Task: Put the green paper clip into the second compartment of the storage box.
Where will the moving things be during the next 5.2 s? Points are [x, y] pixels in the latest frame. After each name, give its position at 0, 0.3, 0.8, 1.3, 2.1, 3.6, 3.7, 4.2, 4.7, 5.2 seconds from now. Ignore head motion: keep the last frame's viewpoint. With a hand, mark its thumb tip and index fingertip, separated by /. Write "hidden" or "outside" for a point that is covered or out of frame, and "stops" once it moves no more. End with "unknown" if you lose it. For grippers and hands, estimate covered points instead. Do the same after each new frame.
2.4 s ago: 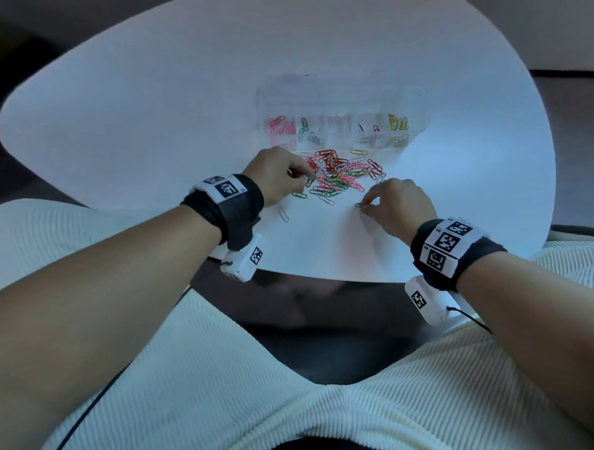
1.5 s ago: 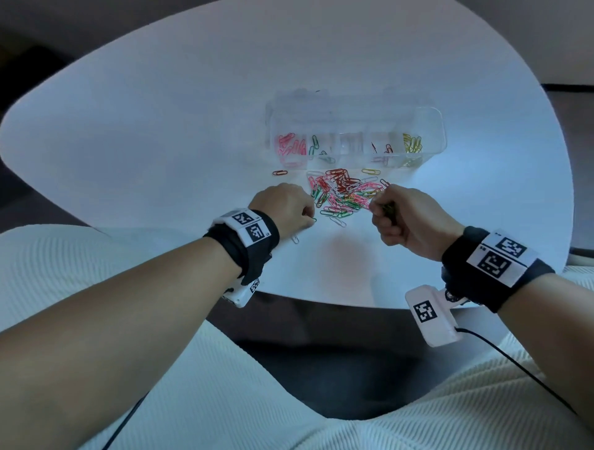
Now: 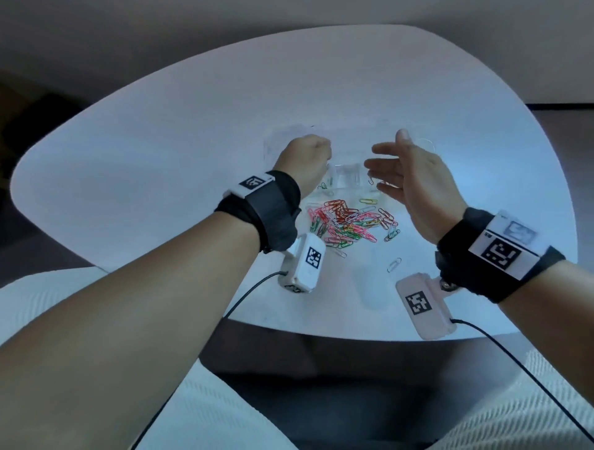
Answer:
green paper clip: hidden hidden hidden hidden hidden [346, 255] [349, 254] [347, 254] [349, 254] [353, 224]
left hand: [326, 150]/[336, 147] [284, 204]/[292, 198] [286, 226]/[278, 220] [277, 235]/[279, 232] [266, 215]/[284, 217] [319, 240]/[321, 239] [320, 242]/[321, 233] [321, 246]/[315, 245] [314, 243]/[305, 249] [310, 197]/[298, 199]
right hand: [402, 131]/[371, 150] [377, 186]/[366, 210] [329, 236]/[329, 236] [323, 227]/[315, 225] [348, 223]/[344, 221] [353, 254]/[349, 252] [350, 252]/[347, 248] [349, 254]/[350, 256] [352, 254]/[355, 257] [357, 216]/[374, 222]

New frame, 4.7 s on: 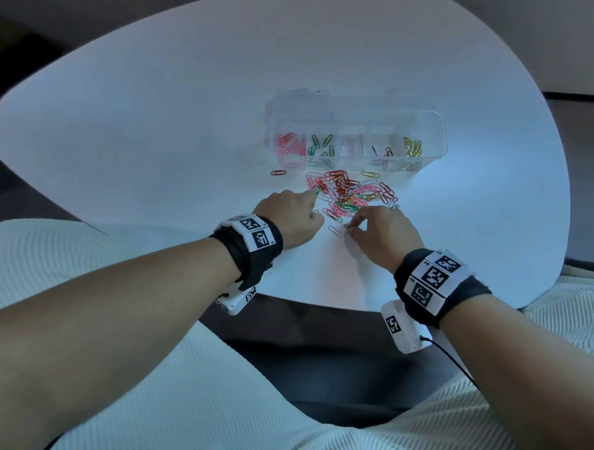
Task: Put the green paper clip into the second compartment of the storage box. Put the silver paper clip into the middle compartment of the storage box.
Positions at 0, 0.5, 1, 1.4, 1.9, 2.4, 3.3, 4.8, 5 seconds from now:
green paper clip: [347, 225] [354, 195] [363, 158] hidden hidden hidden hidden hidden hidden
bunch of green paper clips: hidden [318, 160] [296, 138] [286, 166] hidden hidden hidden hidden hidden
left hand: [313, 212]/[303, 217] [315, 159]/[302, 159] [300, 118]/[311, 132] [301, 137]/[305, 139] [334, 108]/[341, 111] [317, 153]/[331, 160] [290, 239]/[298, 240] [298, 194]/[310, 207] [283, 174]/[291, 189]
right hand: [350, 226]/[352, 229] [360, 185]/[377, 191] [351, 136]/[346, 138] [344, 93]/[337, 123] [401, 122]/[381, 136] [395, 171]/[386, 176] [397, 235]/[387, 233] [366, 223]/[364, 230] [344, 226]/[350, 219]

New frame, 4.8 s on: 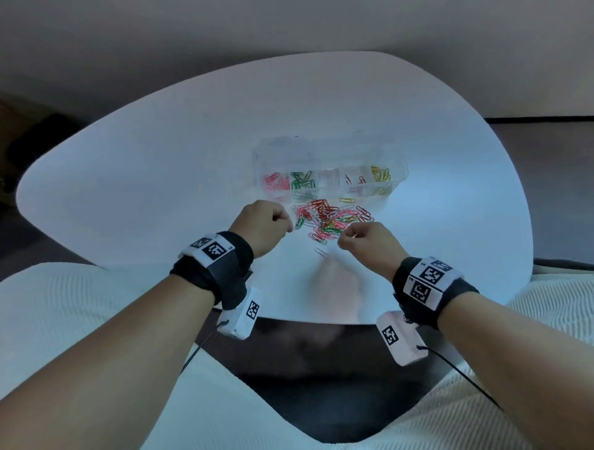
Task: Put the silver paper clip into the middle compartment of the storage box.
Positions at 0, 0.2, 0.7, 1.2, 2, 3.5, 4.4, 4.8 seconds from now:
left hand: [281, 221]/[292, 231] [268, 205]/[275, 217] [269, 213]/[274, 209] [294, 215]/[294, 204] [288, 235]/[282, 238] [319, 154]/[322, 163] [293, 236]/[304, 233] [298, 223]/[296, 213]
right hand: [345, 242]/[343, 248] [326, 246]/[332, 241] [330, 258]/[341, 257] [355, 236]/[361, 242] [356, 223]/[368, 230] [338, 158]/[340, 157] [384, 227]/[374, 223] [364, 226]/[364, 213]

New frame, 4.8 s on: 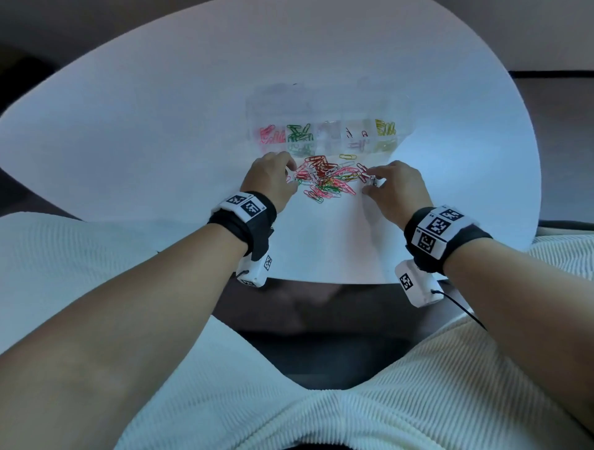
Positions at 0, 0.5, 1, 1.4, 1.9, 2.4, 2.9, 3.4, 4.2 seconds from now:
left hand: [295, 179]/[292, 169] [292, 186]/[294, 177] [289, 186]/[295, 180] [293, 190]/[296, 181] [272, 167]/[280, 168] [311, 183]/[311, 182] [309, 182]/[310, 181] [304, 184]/[304, 184] [284, 178]/[288, 173]
right hand: [365, 184]/[366, 170] [365, 193]/[357, 186] [362, 192]/[358, 173] [358, 188]/[358, 167] [346, 188]/[335, 191] [345, 204]/[350, 203] [349, 209]/[355, 211] [367, 187]/[373, 186] [357, 167]/[349, 171]

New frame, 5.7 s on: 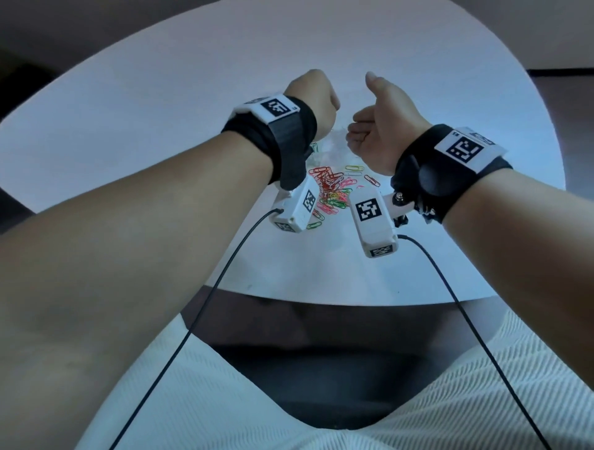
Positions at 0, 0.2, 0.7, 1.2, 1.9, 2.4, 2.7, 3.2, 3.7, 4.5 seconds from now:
green paper clip: [372, 211] [372, 211] [372, 211] [372, 211] [362, 202] [353, 194] hidden hidden hidden hidden
left hand: [316, 102]/[338, 105] [322, 116]/[338, 106] [316, 145]/[338, 145] [316, 214]/[321, 209] [314, 225]/[325, 218] [281, 190]/[289, 200] [309, 216]/[302, 210] [300, 216]/[299, 217] [309, 200]/[307, 208] [290, 172]/[296, 181]
right hand: [360, 81]/[346, 117] [377, 76]/[358, 109] [393, 152]/[387, 158] [371, 201]/[374, 191] [362, 211]/[361, 204] [358, 193]/[347, 186] [369, 197]/[363, 188] [349, 203]/[344, 201] [374, 196]/[382, 193] [334, 124]/[344, 133]

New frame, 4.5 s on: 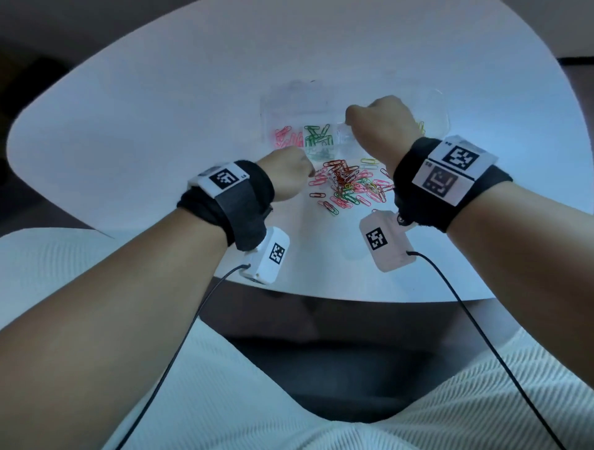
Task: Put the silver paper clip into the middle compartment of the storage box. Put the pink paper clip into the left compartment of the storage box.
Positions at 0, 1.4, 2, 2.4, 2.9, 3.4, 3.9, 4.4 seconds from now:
green paper clip: hidden [351, 199] [351, 199] [346, 203] [346, 207] [352, 216] hidden hidden
green paper clip: [331, 209] [331, 209] [331, 209] [331, 209] [331, 209] [331, 209] [331, 209] [312, 216]
left hand: [305, 165]/[310, 174] [279, 191]/[285, 186] [282, 186]/[289, 188] [284, 192]/[289, 186] [286, 204]/[286, 198] [311, 195]/[312, 204] [307, 204]/[308, 201] [311, 212]/[326, 209]
right hand: [352, 115]/[362, 125] [377, 211]/[365, 207] [363, 206]/[363, 208] [359, 204]/[363, 210] [353, 208]/[354, 209] [353, 223]/[365, 222] [379, 203]/[379, 194] [355, 200]/[347, 199]

